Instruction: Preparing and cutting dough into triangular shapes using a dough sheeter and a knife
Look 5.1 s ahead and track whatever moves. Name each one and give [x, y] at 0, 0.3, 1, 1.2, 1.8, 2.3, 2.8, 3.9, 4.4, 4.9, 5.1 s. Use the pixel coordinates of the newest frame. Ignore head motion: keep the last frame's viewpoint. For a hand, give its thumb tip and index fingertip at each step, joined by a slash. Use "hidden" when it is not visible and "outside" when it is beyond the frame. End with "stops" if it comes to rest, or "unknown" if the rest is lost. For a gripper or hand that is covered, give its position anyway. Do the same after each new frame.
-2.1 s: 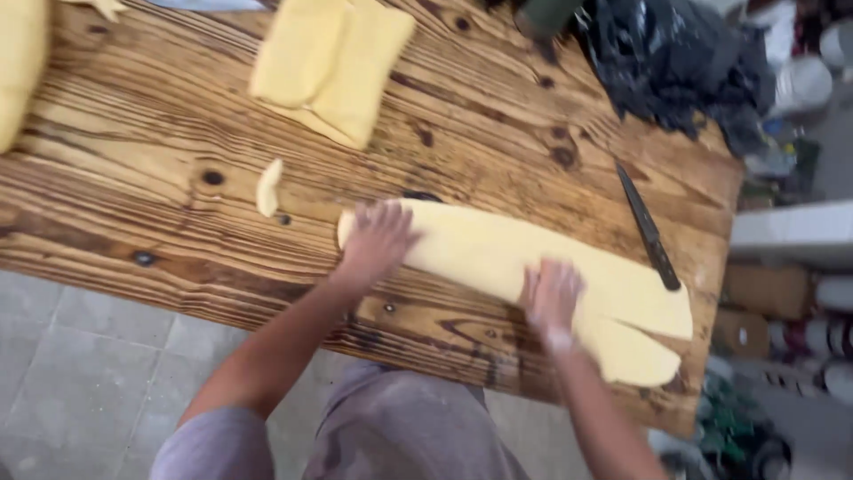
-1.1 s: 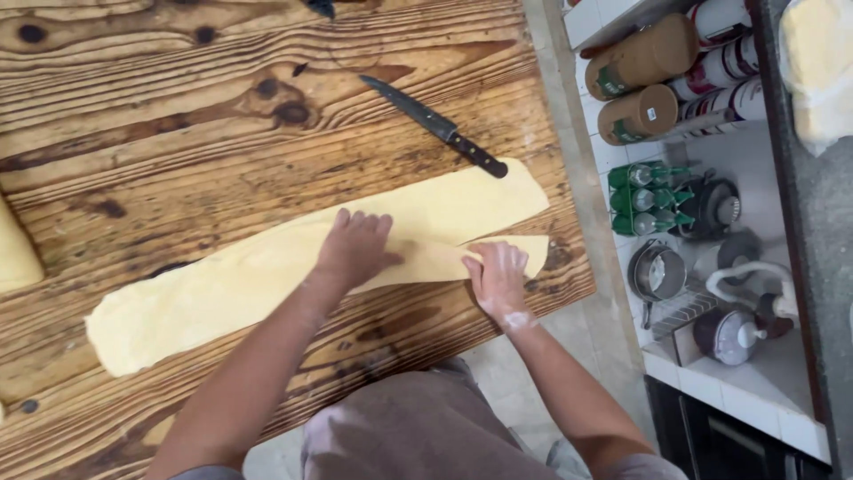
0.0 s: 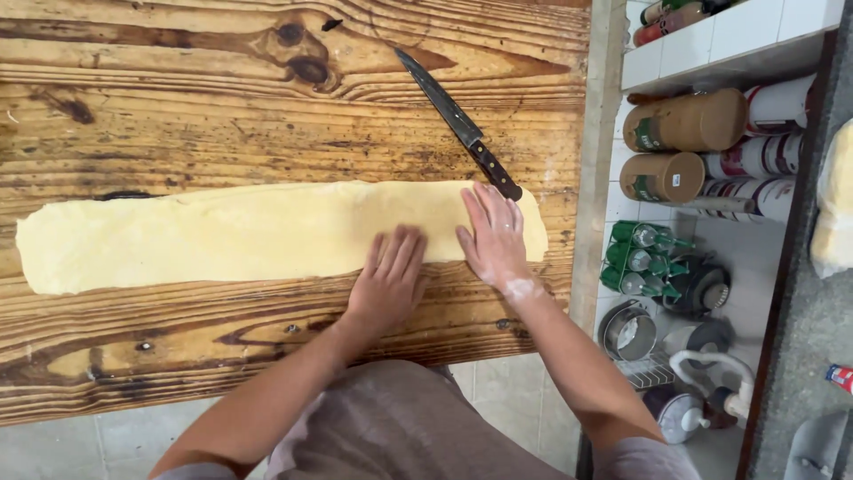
black-handled knife: [461, 124] [462, 118] [580, 301] [540, 341] [497, 339] [493, 349] [488, 346] [461, 363] [472, 348] [447, 371] [471, 366]
long dough strip: [283, 235] [278, 231] [313, 232] [323, 228] [331, 221] [312, 207] [308, 190] [300, 184] [299, 200] [291, 200] [288, 215]
left hand: [424, 275]/[425, 235] [415, 290]/[421, 260] [519, 258]/[533, 233] [532, 251]/[538, 226] [519, 244]/[514, 227] [426, 261]/[456, 265] [407, 226]/[457, 262] [437, 242]/[463, 252] [450, 259]/[480, 233] [456, 250]/[472, 229] [441, 260]/[447, 242]
right hand: [461, 222]/[465, 189] [481, 176]/[496, 140] [571, 317]/[571, 311] [533, 358]/[535, 345] [507, 361]/[508, 322] [505, 375]/[502, 333] [496, 371]/[497, 328] [475, 392]/[465, 349] [477, 375]/[482, 333] [463, 397]/[452, 354] [478, 399]/[476, 358]

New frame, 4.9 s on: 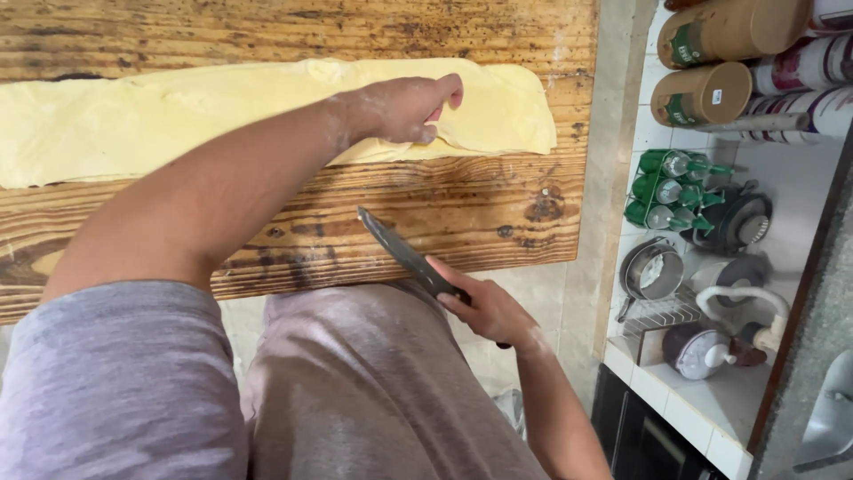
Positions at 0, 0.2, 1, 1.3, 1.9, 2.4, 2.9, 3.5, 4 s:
black-handled knife: [426, 273] [456, 272] [486, 243] [486, 243] [486, 243] [486, 243] [486, 243] [486, 243] [507, 252]
long dough strip: [260, 104] [260, 124] [260, 124] [262, 124] [266, 134] [311, 124] [257, 119] [230, 124] [290, 126]
left hand: [432, 137]/[451, 113] [415, 149]/[422, 130] [462, 192]/[474, 142] [483, 187]/[505, 147] [350, 148]/[354, 108] [35, 159]/outside [17, 174]/outside outside [14, 130]/outside
right hand: [441, 297]/[431, 256] [462, 304]/[460, 263] [510, 158]/[520, 128] [491, 90]/[510, 94] [526, 44]/[530, 38] [281, 69]/[272, 44] outside [29, 77]/[2, 52] [523, 301]/[550, 276]

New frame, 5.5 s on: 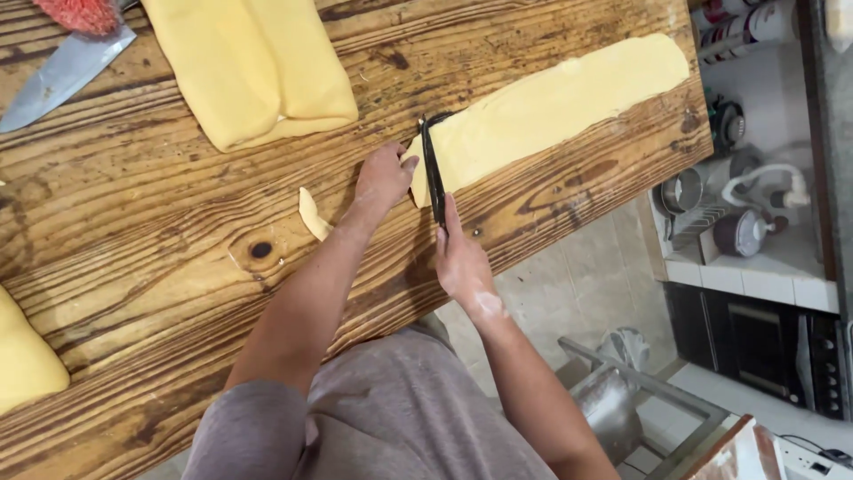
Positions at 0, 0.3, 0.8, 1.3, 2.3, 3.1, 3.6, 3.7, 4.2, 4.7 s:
black-handled knife: [435, 187] [419, 174] [416, 209] [472, 170] [522, 142] [497, 139] [489, 147] [503, 159] [535, 113] [543, 126]
pointed dough scrap: [414, 171] [413, 170] [307, 137] [276, 163] stops
left hand: [413, 159]/[408, 156] [416, 160]/[405, 155] [322, 152]/[296, 131] [454, 210]/[440, 177] [462, 171]/[435, 141] [482, 145]/[480, 108] [483, 144]/[478, 109] [483, 145]/[479, 109] [509, 175]/[500, 137] [517, 168]/[506, 136]
right hand: [438, 231]/[446, 196] [409, 234]/[422, 191] [423, 253]/[428, 206] [506, 206]/[487, 175] [559, 179]/[541, 141] [497, 184]/[503, 143] [487, 187]/[503, 154] [508, 178]/[515, 145] [565, 145]/[549, 108] [592, 158]/[566, 131]

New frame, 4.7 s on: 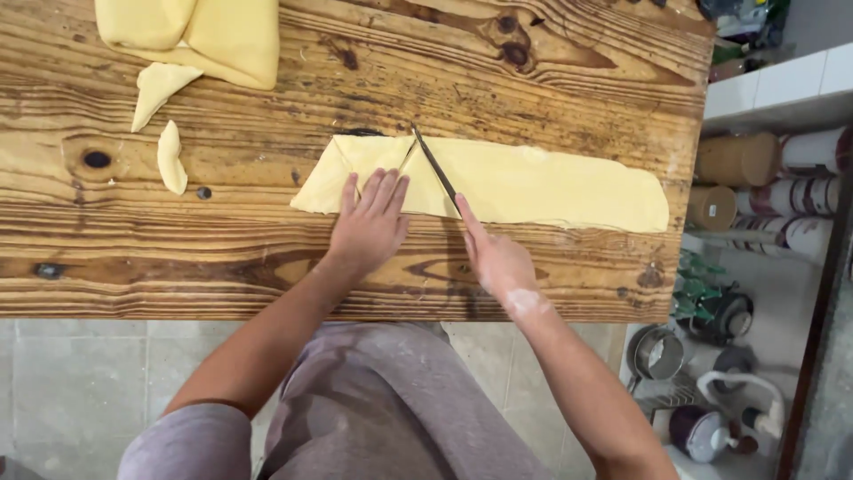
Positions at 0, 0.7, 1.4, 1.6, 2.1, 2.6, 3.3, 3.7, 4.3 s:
black-handled knife: [446, 187] [449, 191] [505, 309] [499, 331] [487, 264] [487, 189] [476, 195] [475, 210] [535, 206]
long dough strip: [533, 185] [533, 185] [533, 185] [533, 185] [541, 202] [585, 195] stops
left hand: [406, 218]/[409, 180] [430, 205]/[421, 165] [471, 198]/[454, 171] [483, 203]/[465, 170] [444, 172]/[456, 142] [470, 189]/[483, 152] [472, 189]/[487, 157] [472, 185]/[486, 150] [488, 247]/[495, 205]
right hand: [464, 239]/[454, 199] [460, 228]/[455, 187] [519, 359]/[510, 318] [500, 374]/[507, 334] [464, 303]/[491, 268] [463, 227]/[489, 196] [456, 226]/[487, 199] [464, 238]/[488, 205] [540, 257]/[541, 219]

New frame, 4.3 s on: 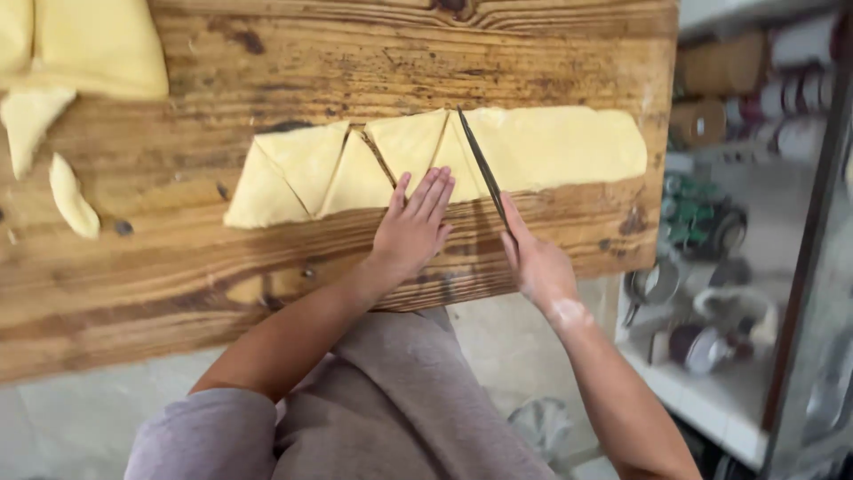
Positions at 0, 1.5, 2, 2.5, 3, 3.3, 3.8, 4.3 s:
black-handled knife: [492, 185] [538, 201] [572, 269] [522, 176] [511, 163] [521, 179] [521, 246] [585, 197]
left hand: [451, 231]/[451, 184] [483, 182]/[463, 146] [482, 145]/[468, 113] [503, 151]/[500, 110] [511, 160]/[515, 120] [513, 161]/[517, 121] [512, 159]/[514, 118] [523, 230]/[536, 185]
right hand: [503, 242]/[500, 198] [569, 244]/[545, 211] [601, 314]/[578, 269] [500, 223]/[528, 187] [486, 231]/[513, 184] [508, 215]/[532, 180] [523, 300]/[529, 255] [593, 247]/[592, 210]

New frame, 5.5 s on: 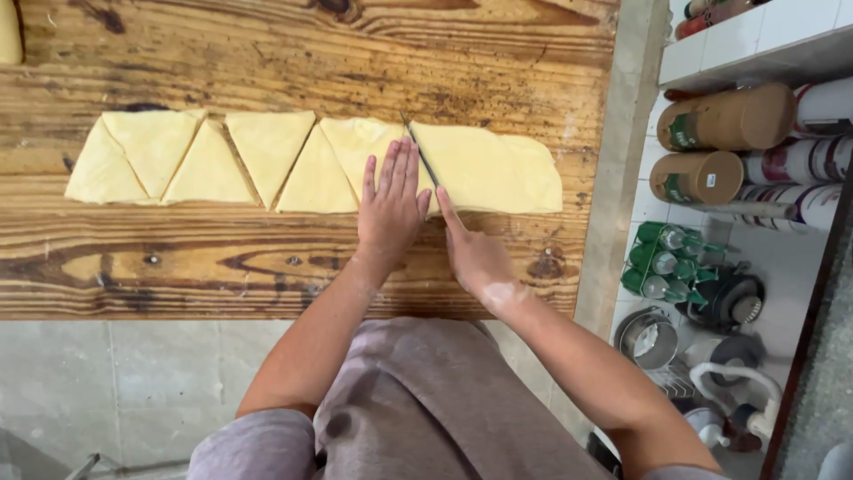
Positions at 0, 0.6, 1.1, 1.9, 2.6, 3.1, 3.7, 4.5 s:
black-handled knife: [431, 175] [505, 295] [477, 183] [459, 187] [444, 249] [539, 267] [541, 192] [528, 193]
left hand: [431, 190]/[415, 149] [442, 172]/[427, 132] [451, 173]/[458, 137] [460, 173]/[470, 132] [465, 171]/[474, 131] [467, 232]/[490, 189] [501, 237]/[494, 193] [519, 206]/[503, 167]
right hand: [450, 236]/[440, 190] [524, 347]/[512, 299] [445, 235]/[479, 197] [432, 222]/[469, 196] [429, 288]/[457, 252] [521, 320]/[541, 280] [565, 250]/[548, 204] [559, 244]/[542, 207]

